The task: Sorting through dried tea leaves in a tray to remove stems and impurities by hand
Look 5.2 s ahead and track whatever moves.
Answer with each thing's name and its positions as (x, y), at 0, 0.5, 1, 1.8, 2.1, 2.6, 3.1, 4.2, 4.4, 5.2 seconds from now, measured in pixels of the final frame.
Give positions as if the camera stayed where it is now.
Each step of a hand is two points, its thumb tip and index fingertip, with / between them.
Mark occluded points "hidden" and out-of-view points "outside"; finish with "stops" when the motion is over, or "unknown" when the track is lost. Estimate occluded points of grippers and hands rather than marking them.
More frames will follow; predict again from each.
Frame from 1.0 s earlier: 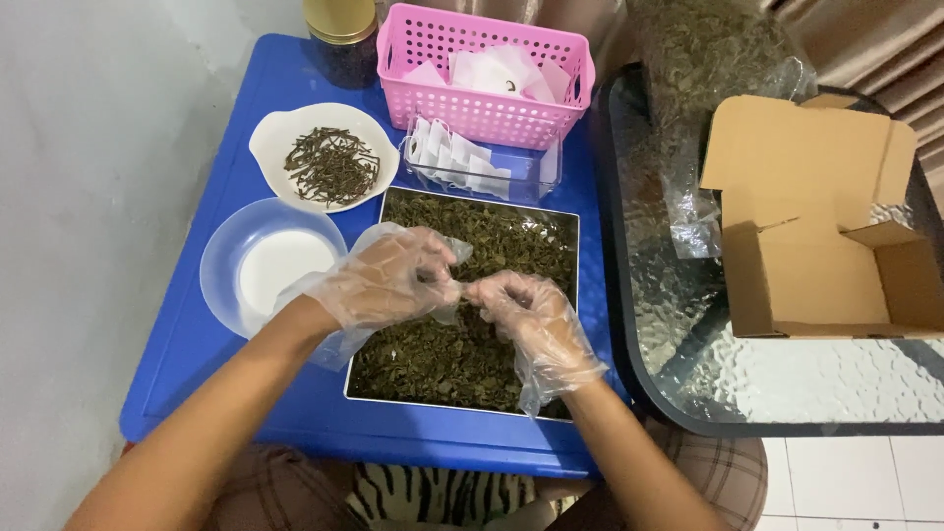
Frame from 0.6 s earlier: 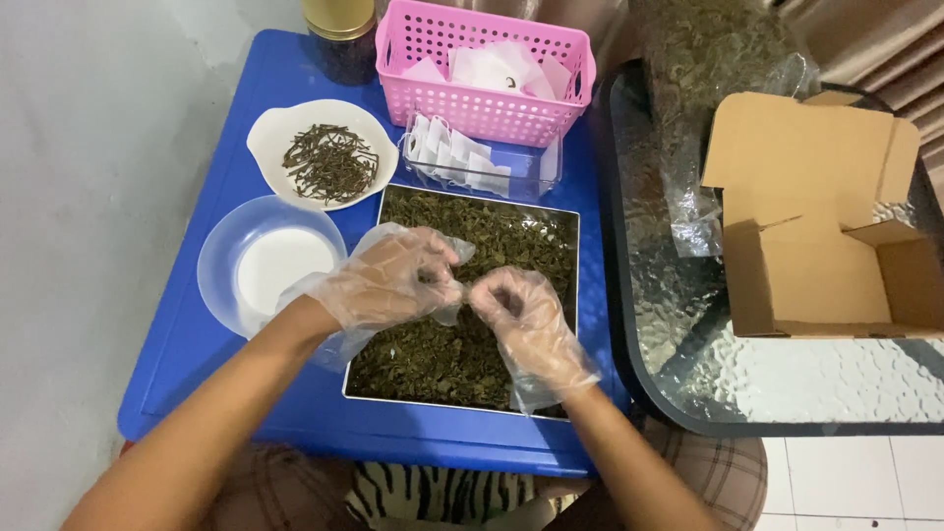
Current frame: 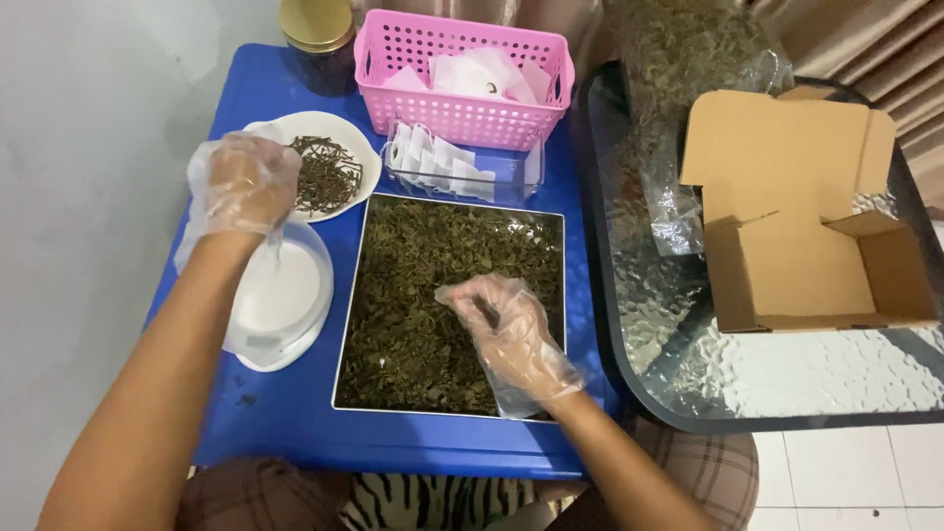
left hand: (330, 185)/(317, 181) (386, 214)/(389, 214) (387, 230)/(384, 221) (403, 240)/(394, 237) (398, 239)/(388, 220) (400, 239)/(387, 228) (399, 237)/(387, 242) (407, 236)/(395, 229) (403, 238)/(393, 234) (365, 219)/(375, 206)
right hand: (455, 298)/(445, 292) (428, 322)/(413, 320) (445, 330)/(431, 322) (454, 314)/(437, 311) (499, 340)/(449, 299) (420, 324)/(410, 323) (440, 324)/(416, 311) (446, 310)/(423, 308) (462, 312)/(442, 303) (428, 326)/(410, 306)

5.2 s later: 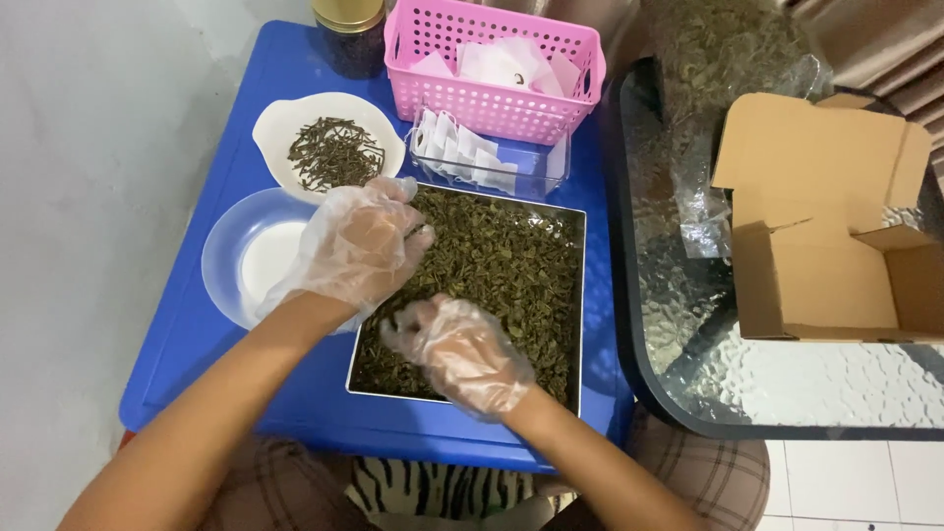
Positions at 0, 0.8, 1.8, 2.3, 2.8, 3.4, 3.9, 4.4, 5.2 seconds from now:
dried tea leaf with stem: hidden hidden hidden (435, 317) (459, 296) (458, 281) (458, 286) hidden hidden
left hand: (392, 210)/(403, 197) (375, 205)/(387, 196) (399, 211)/(408, 198) (428, 241)/(427, 215) (431, 254)/(427, 229) (433, 259)/(427, 234) (438, 270)/(429, 243) (437, 253)/(432, 261) (443, 243)/(431, 252)
right hand: (452, 322)/(435, 300) (382, 375)/(352, 373) (427, 329)/(411, 332) (440, 324)/(431, 319) (468, 298)/(459, 287) (492, 277)/(473, 267) (487, 279)/(483, 261) (491, 315)/(470, 307) (433, 304)/(424, 310)

